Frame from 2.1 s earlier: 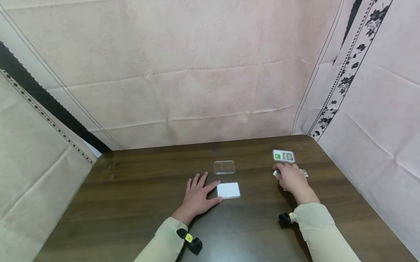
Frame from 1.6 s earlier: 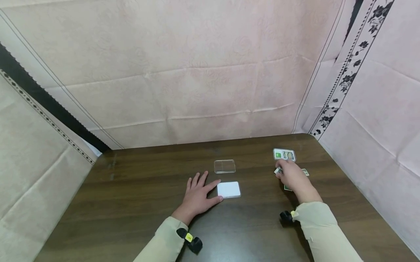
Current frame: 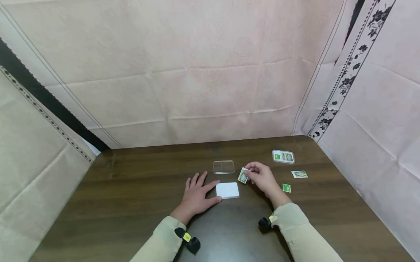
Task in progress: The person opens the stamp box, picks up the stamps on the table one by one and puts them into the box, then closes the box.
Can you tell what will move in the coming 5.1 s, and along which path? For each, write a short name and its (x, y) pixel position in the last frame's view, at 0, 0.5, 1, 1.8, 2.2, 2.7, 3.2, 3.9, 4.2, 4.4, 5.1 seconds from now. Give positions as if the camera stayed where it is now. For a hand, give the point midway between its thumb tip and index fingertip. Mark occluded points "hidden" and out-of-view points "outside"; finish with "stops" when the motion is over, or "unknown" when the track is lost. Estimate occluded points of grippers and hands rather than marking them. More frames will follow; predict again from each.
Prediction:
rectangular pale illustrated stamp: (244, 175) (232, 184) (230, 188) stops
right hand: (243, 170) (230, 179) (227, 183) (227, 184) (226, 184) (223, 189) (224, 188) (277, 167) (298, 168) (300, 169) (292, 170)

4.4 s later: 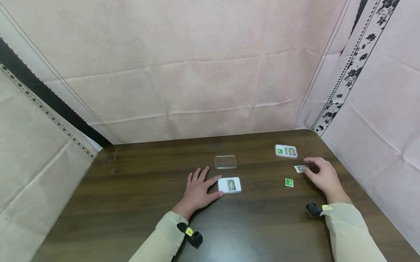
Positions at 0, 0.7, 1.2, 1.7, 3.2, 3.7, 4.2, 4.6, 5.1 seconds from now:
rectangular pale illustrated stamp: (302, 169) (300, 168) (299, 171) (301, 170) (301, 171) (294, 167) (275, 167) (258, 170) (243, 175)
right hand: (302, 165) (295, 165) (297, 166) (297, 168) (300, 165) (297, 161) (276, 161) (259, 164) (242, 169)

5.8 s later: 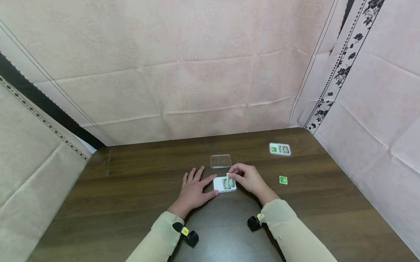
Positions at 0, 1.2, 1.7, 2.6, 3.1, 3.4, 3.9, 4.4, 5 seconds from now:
right hand: (228, 174) (227, 177) (227, 178) (224, 179) (239, 173) (265, 173) (281, 179) stops

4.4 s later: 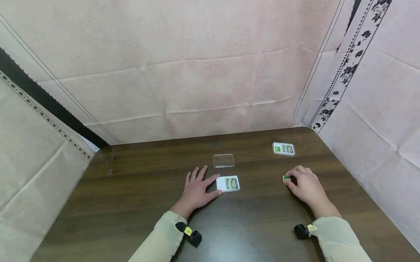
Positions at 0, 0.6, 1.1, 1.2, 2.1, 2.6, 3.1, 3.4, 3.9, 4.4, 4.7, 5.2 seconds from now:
small green square stamp: (287, 179) (284, 180) (285, 179) (285, 179) (284, 180) (274, 173) (247, 172) (235, 175) (223, 183) (221, 186) stops
right hand: (284, 179) (283, 179) (282, 178) (282, 178) (283, 178) (277, 172) (250, 172) (238, 174) (226, 182) (224, 185) stops

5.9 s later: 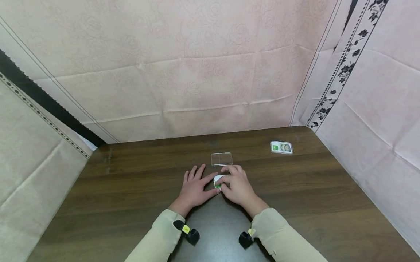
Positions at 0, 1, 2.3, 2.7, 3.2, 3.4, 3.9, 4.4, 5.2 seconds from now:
clear plastic box lid: (222, 159) (222, 159) (222, 159) (221, 159) (221, 166) (222, 171) (224, 182) stops
right hand: (218, 184) (217, 185) (224, 157) (224, 159) (224, 165) (224, 170) (225, 179) stops

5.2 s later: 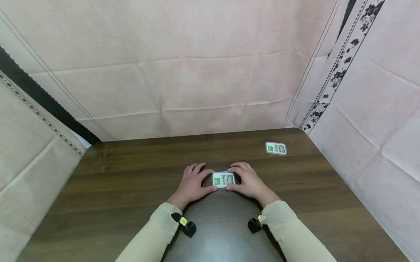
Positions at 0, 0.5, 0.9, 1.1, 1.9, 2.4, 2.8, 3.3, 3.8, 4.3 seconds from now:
rectangular pale illustrated stamp: (224, 180) (224, 179) (222, 178) (218, 172) (214, 168) (214, 168) (210, 168) (208, 168) stops
rectangular pale illustrated stamp: (230, 180) (229, 179) (227, 178) (222, 172) (218, 168) (218, 168) (214, 168) (212, 168) stops
small green square stamp: (217, 181) (217, 181) (214, 179) (210, 173) hidden hidden hidden hidden hidden hidden
clear plastic box lid: (224, 179) (223, 179) (221, 178) (216, 172) (213, 168) (213, 168) (209, 168) (207, 168) stops
white stamp box base: (224, 180) (223, 179) (221, 178) (216, 172) (213, 168) (213, 168) (209, 168) (207, 168) stops
closed clear case of stamps: (276, 148) (276, 148) (276, 148) (276, 148) (276, 148) (275, 149) (264, 153) (242, 161) (235, 165) (236, 167)
left hand: (214, 179) (214, 179) (211, 177) (207, 171) (210, 174) (211, 175) (208, 176) (205, 176) stops
right hand: (225, 178) (225, 178) (223, 176) (218, 171) (257, 150) (265, 153) (255, 159) (234, 169) (227, 173) (227, 175)

